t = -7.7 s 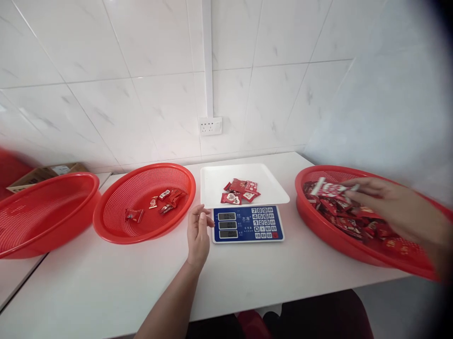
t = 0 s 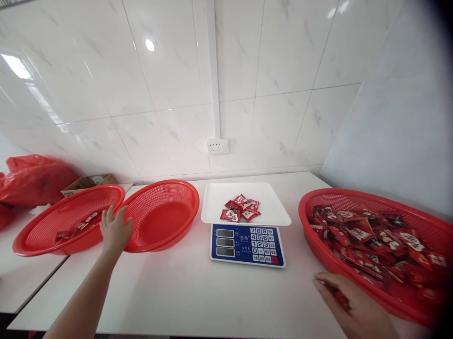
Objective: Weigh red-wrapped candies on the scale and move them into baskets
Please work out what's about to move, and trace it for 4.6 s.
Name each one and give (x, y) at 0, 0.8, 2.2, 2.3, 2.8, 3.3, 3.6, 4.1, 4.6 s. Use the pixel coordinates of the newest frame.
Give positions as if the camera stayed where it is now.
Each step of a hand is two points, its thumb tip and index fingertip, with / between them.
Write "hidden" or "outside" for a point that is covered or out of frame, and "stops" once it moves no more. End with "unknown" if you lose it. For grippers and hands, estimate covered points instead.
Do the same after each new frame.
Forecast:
small red-orange candy: (340, 298) (299, 268) stops
handful of red-wrapped candies: (237, 203) (237, 196) (178, 215) stops
bunch of red-and-white candy packets: (240, 214) (240, 214) (240, 214) (240, 214) (253, 210) (247, 214) (245, 212) (253, 211) (227, 195)
left hand: (131, 215)/(125, 206) (239, 199)/(240, 192) (220, 195)/(218, 187) (244, 209)/(238, 195) (261, 214)/(258, 205) (247, 215)/(241, 207) (246, 208)/(235, 205) (261, 219)/(249, 208) (227, 199)/(225, 195)
right hand: (315, 284)/(317, 278) (287, 262)/(285, 258) stops

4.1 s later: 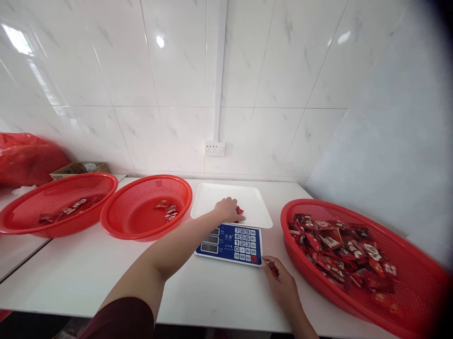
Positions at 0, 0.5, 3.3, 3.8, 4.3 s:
small red-orange candy: (273, 269) (273, 268) (233, 205) stops
bunch of red-and-white candy packets: (239, 211) (217, 193) (150, 212) stops
left hand: (246, 220)/(237, 209) (217, 198)/(216, 195) (196, 226)/(195, 225) stops
right hand: (263, 261)/(261, 260) (263, 262)/(262, 260) (355, 281)/(357, 282) unknown

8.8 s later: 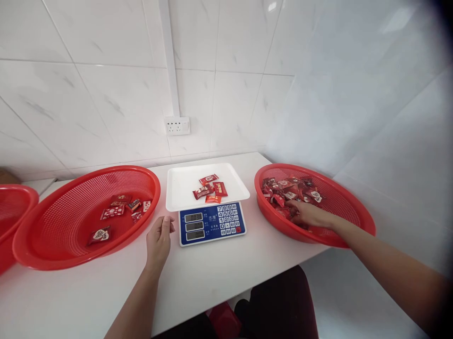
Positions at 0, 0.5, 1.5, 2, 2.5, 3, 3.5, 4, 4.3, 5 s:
dark red candy packet with white lettering: hidden (303, 192) (255, 247) (273, 246) (277, 253) (320, 211) hidden hidden hidden hidden
small red-wrapped candy: hidden hidden hidden hidden hidden hidden (290, 213) (276, 189) (220, 186) (220, 186)
right hand: (293, 219)/(283, 209) (293, 192)/(294, 189) (252, 249)/(245, 239) (269, 230)/(258, 228) (268, 240)/(262, 242) (311, 197)/(312, 205) (290, 219)/(286, 219) (274, 191)/(270, 186) (232, 184)/(228, 177) (261, 222)/(255, 231)

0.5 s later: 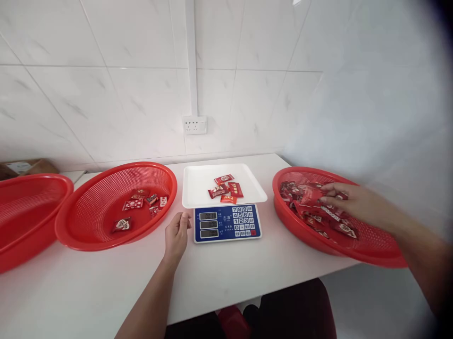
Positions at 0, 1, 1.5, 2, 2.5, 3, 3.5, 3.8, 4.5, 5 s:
dark red candy packet with white lettering: (330, 198) (271, 252) (292, 253) (296, 260) (350, 220) hidden hidden hidden hidden hidden
small red-wrapped candy: hidden hidden hidden hidden hidden (312, 219) (297, 193) (237, 186) (237, 186) hidden
right hand: (318, 197)/(318, 194) (268, 253)/(261, 242) (287, 235)/(275, 233) (287, 246)/(279, 248) (339, 204)/(339, 212) (311, 226)/(307, 225) (295, 195)/(290, 189) (250, 184)/(245, 177) (278, 227)/(271, 235) (269, 228)/(264, 224)

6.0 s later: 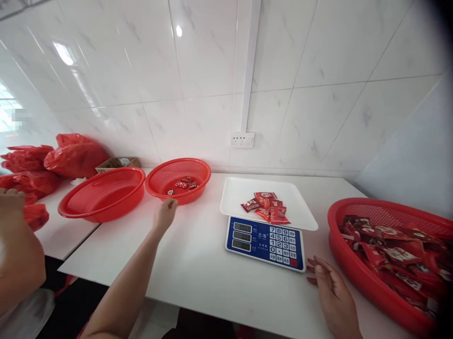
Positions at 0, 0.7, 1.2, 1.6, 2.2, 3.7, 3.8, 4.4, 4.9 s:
red plastic basket: (103, 194) (95, 233) (152, 272) (147, 278) (161, 245) (173, 209) stops
red plastic basket: (178, 181) (182, 180) (178, 180) (144, 187) (125, 186) (109, 188) stops
handful of red-wrapped candies: (266, 207) (266, 207) (266, 207) (266, 207) (266, 207) (274, 207) (275, 206) (269, 194) (214, 176)
left hand: (177, 200)/(176, 200) (155, 202)/(156, 194) (169, 208)/(165, 198) (162, 213)/(153, 205) (159, 196)/(146, 191) (286, 229)/(280, 198) (287, 223)/(281, 200) (275, 199)/(266, 192) (217, 173)/(211, 177)

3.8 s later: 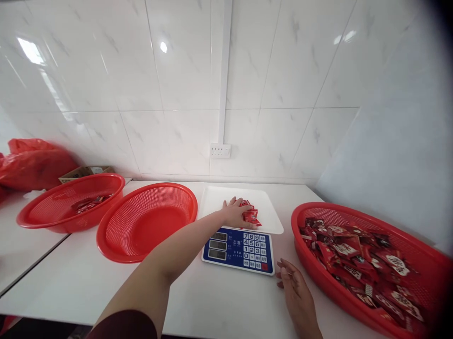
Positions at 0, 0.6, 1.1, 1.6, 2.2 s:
handful of red-wrapped candies: (248, 214) (244, 202) (191, 187) (170, 220) (170, 220)
pair of red-wrapped candies: hidden (251, 210) (251, 210) (251, 210) (241, 200)
left hand: (258, 230)/(254, 208) (248, 207)/(241, 201) (194, 183)/(188, 188) (232, 201)/(227, 193) (237, 204)/(240, 203)

